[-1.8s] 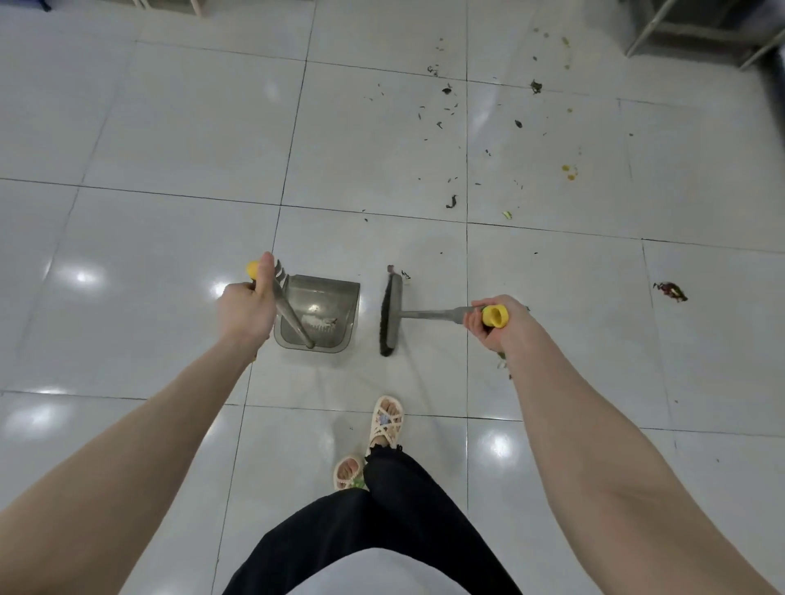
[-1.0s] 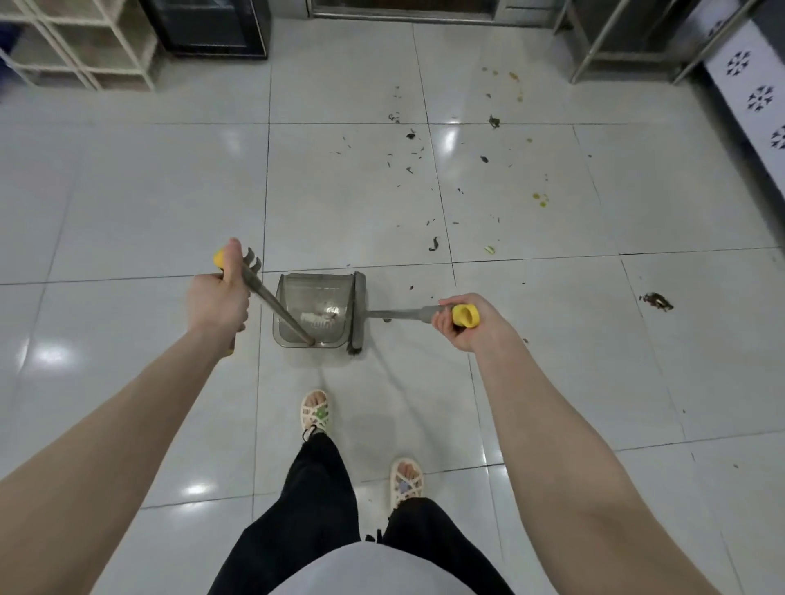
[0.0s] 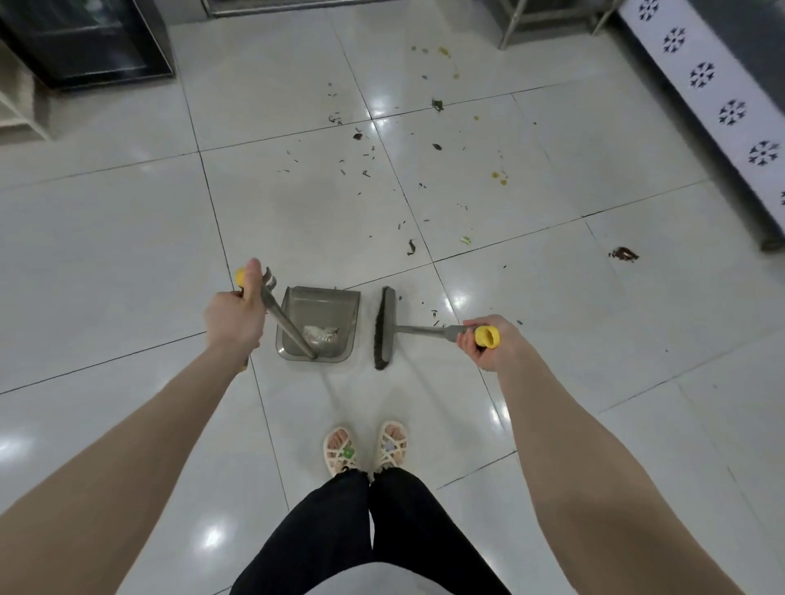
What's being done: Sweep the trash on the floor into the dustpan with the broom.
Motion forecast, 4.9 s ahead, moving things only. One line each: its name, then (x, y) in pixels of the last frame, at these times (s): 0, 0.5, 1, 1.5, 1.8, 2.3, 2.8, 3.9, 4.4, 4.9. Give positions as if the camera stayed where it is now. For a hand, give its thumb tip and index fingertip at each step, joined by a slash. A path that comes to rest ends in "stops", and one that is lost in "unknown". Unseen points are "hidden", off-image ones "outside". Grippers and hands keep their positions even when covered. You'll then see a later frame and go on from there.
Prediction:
gray long-handled dustpan: (310, 323) (335, 316) (252, 287) (240, 224) (301, 205) (351, 172) (261, 87) outside outside outside
gray broom with yellow tip: (406, 329) (470, 325) (335, 286) (333, 246) (401, 231) (458, 221) (343, 116) outside outside outside
left hand: (255, 255)/(263, 308) (280, 252)/(285, 308) (194, 226)/(205, 280) (201, 167)/(209, 223) (268, 142)/(267, 202) (309, 99)/(315, 151) (211, 9)/(219, 70) outside outside outside
right hand: (462, 325)/(458, 331) (502, 325)/(504, 325) (388, 288)/(384, 295) (378, 240)/(376, 241) (447, 226)/(446, 228) (487, 207)/(487, 213) (385, 105)/(381, 110) outside outside outside

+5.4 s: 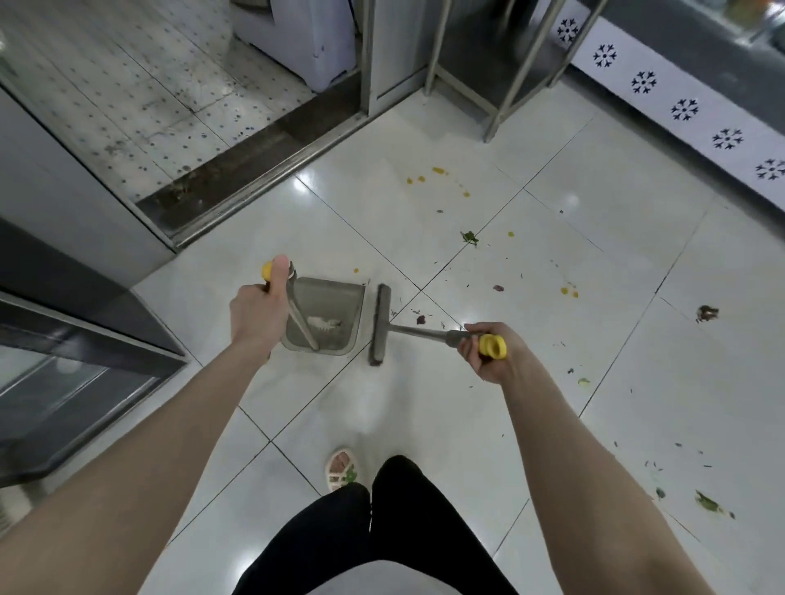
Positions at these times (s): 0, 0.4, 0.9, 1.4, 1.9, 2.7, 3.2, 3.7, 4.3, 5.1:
gray long-handled dustpan: (319, 314) (274, 265) (288, 223) (334, 231) (352, 220) (432, 168) (489, 164) (452, 86) (426, 41) (495, 90)
gray broom with yellow tip: (402, 329) (344, 277) (368, 259) (433, 290) (428, 262) (480, 218) (538, 232) (492, 129) (460, 90) (538, 154)
left hand: (280, 251)/(283, 308) (238, 202)/(241, 262) (258, 158)/(257, 218) (315, 165)/(305, 219) (335, 151)/(322, 207) (429, 114)/(411, 160) (479, 96)/(456, 147) (449, 31)/(428, 80) outside/(408, 36) (504, 45)/(480, 80)
right hand: (460, 328)/(455, 337) (391, 284)/(390, 286) (416, 256)/(408, 256) (476, 299)/(471, 299) (469, 279)/(463, 275) (522, 231)/(519, 232) (574, 233)/(570, 238) (533, 141)/(529, 140) (491, 106)/(489, 102) (573, 171)/(568, 167)

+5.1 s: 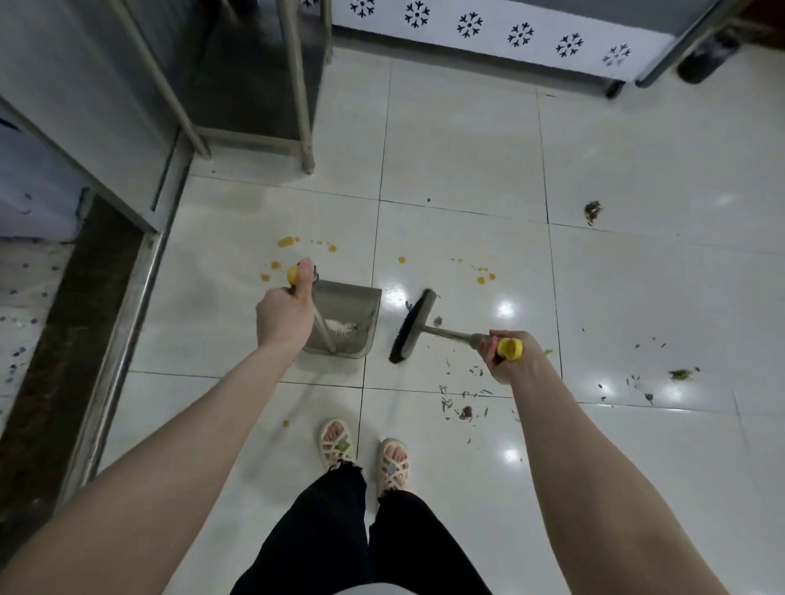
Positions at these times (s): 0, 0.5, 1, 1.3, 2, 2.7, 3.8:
gray long-handled dustpan: (337, 319) (353, 307) (336, 254) (382, 247) (476, 284) (405, 362) (532, 424)
gray broom with yellow tip: (433, 330) (429, 314) (392, 271) (440, 272) (550, 328) (469, 365) (541, 399)
left hand: (306, 256)/(307, 312) (317, 233)/(316, 293) (313, 195)/(308, 254) (361, 190)/(353, 247) (455, 219)/(438, 271) (379, 298)/(371, 356) (520, 380)/(498, 430)
right hand: (487, 334)/(481, 338) (487, 316)/(478, 321) (443, 277)/(436, 281) (488, 283)/(483, 287) (593, 332)/(593, 333) (526, 371)/(519, 376) (597, 434)/(604, 435)

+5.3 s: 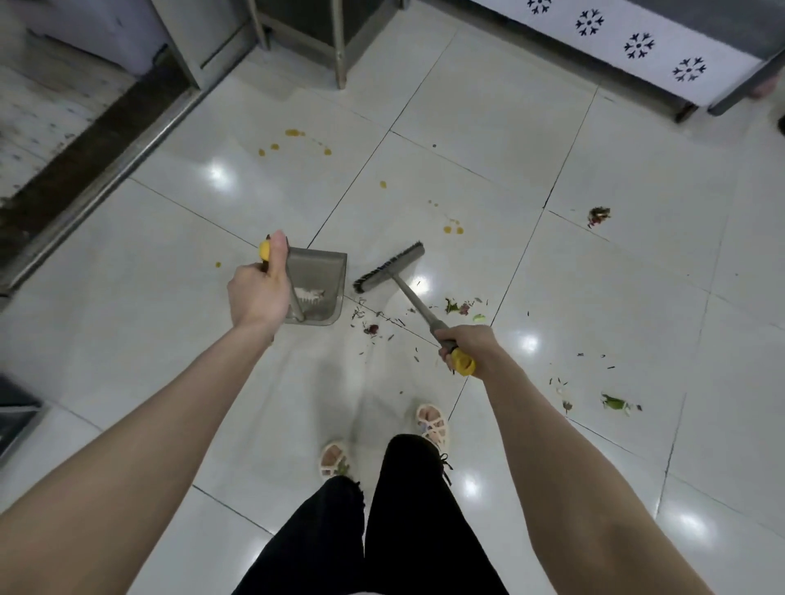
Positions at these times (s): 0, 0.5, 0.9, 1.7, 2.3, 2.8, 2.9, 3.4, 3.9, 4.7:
gray long-handled dustpan: (312, 286) (394, 286) (475, 312) (452, 327) (439, 364) (354, 392) (339, 395) (368, 397) (450, 410) (390, 483)
gray broom with yellow tip: (402, 285) (456, 269) (556, 305) (496, 299) (526, 330) (420, 335) (402, 338) (417, 352) (543, 378) (444, 431)
small vegetable scraps: (386, 323) (386, 323) (545, 308) (520, 328) (525, 343) (514, 342) (514, 342) (514, 342) (540, 381) (467, 305)
left hand: (278, 228)/(282, 289) (356, 243)/(359, 298) (440, 262)/(437, 315) (421, 290)/(421, 336) (389, 326)/(403, 368) (293, 384)/(322, 416) (283, 387)/(312, 421) (322, 385)/(344, 422) (399, 391)/(416, 437) (344, 472)/(360, 508)
right hand: (432, 338)/(438, 337) (490, 301)/(498, 303) (595, 340)/(601, 342) (540, 327)/(540, 328) (581, 363)/(588, 371) (475, 368)/(484, 367) (451, 366)/(462, 365) (476, 374)/(482, 374) (612, 413)/(627, 418) (498, 452)/(510, 453)

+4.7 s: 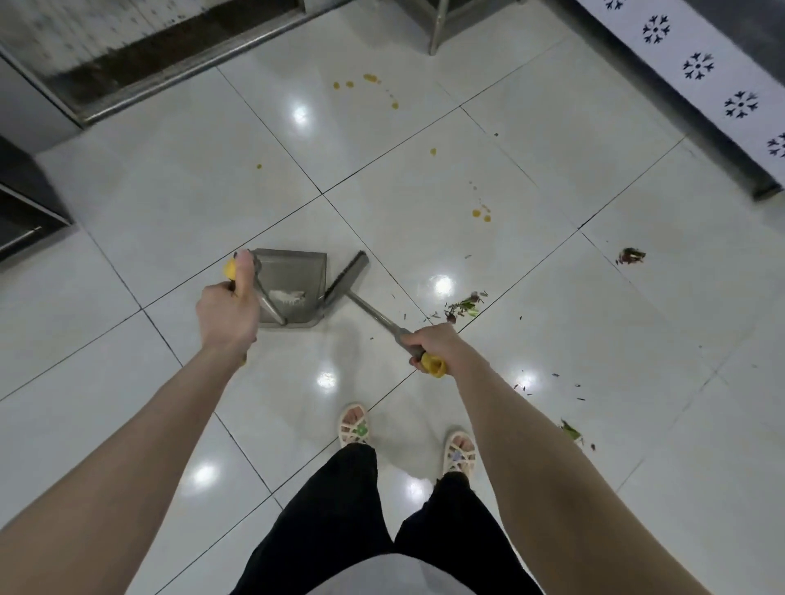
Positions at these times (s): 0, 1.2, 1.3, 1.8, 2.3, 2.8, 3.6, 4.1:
gray long-handled dustpan: (286, 288) (565, 388) (559, 387) (548, 377) (616, 355) (586, 246) (563, 191) (609, 219)
gray broom with yellow tip: (362, 303) (617, 386) (603, 383) (560, 382) (654, 379) (610, 289) (591, 258) (637, 289)
small vegetable scraps: (462, 308) (462, 308) (462, 308) (462, 308) (532, 329) (536, 317) (536, 317) (545, 320)
left hand: (246, 245)/(254, 299) (523, 343)/(515, 386) (518, 343)/(509, 386) (536, 337)/(519, 383) (587, 296)/(569, 342) (572, 182)/(548, 235) (561, 134)/(532, 188) (611, 153)/(573, 207)
right hand: (402, 341)/(412, 346) (686, 439)/(687, 438) (670, 435)/(664, 435) (620, 427)/(614, 427) (725, 429)/(722, 427) (668, 341)/(666, 343) (631, 309)/(643, 320) (679, 346)/(675, 356)

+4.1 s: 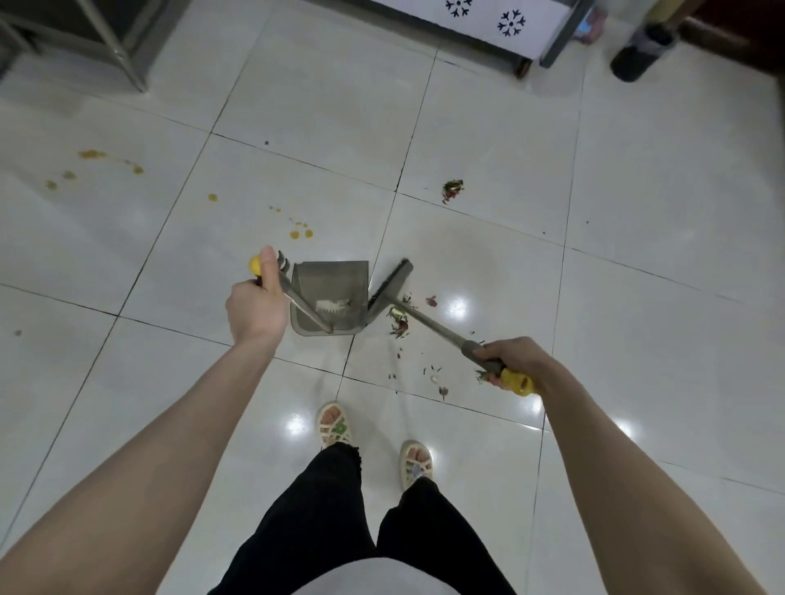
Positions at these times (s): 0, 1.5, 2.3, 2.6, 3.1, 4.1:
gray long-handled dustpan: (323, 297) (281, 344) (313, 356) (331, 366) (391, 401) (349, 591)
gray broom with yellow tip: (415, 313) (385, 334) (417, 333) (434, 352) (469, 360) (413, 497)
small vegetable scraps: (401, 319) (420, 333) (420, 333) (430, 337) (400, 303) (400, 303)
left hand: (268, 241)/(283, 302) (220, 311)/(242, 368) (261, 327)/(271, 380) (284, 337)/(290, 390) (330, 383)/(339, 432) outside
right hand: (472, 356)/(478, 360) (448, 356)/(458, 354) (479, 363)/(491, 369) (488, 381)/(500, 386) (526, 388)/(533, 393) (477, 515)/(480, 500)

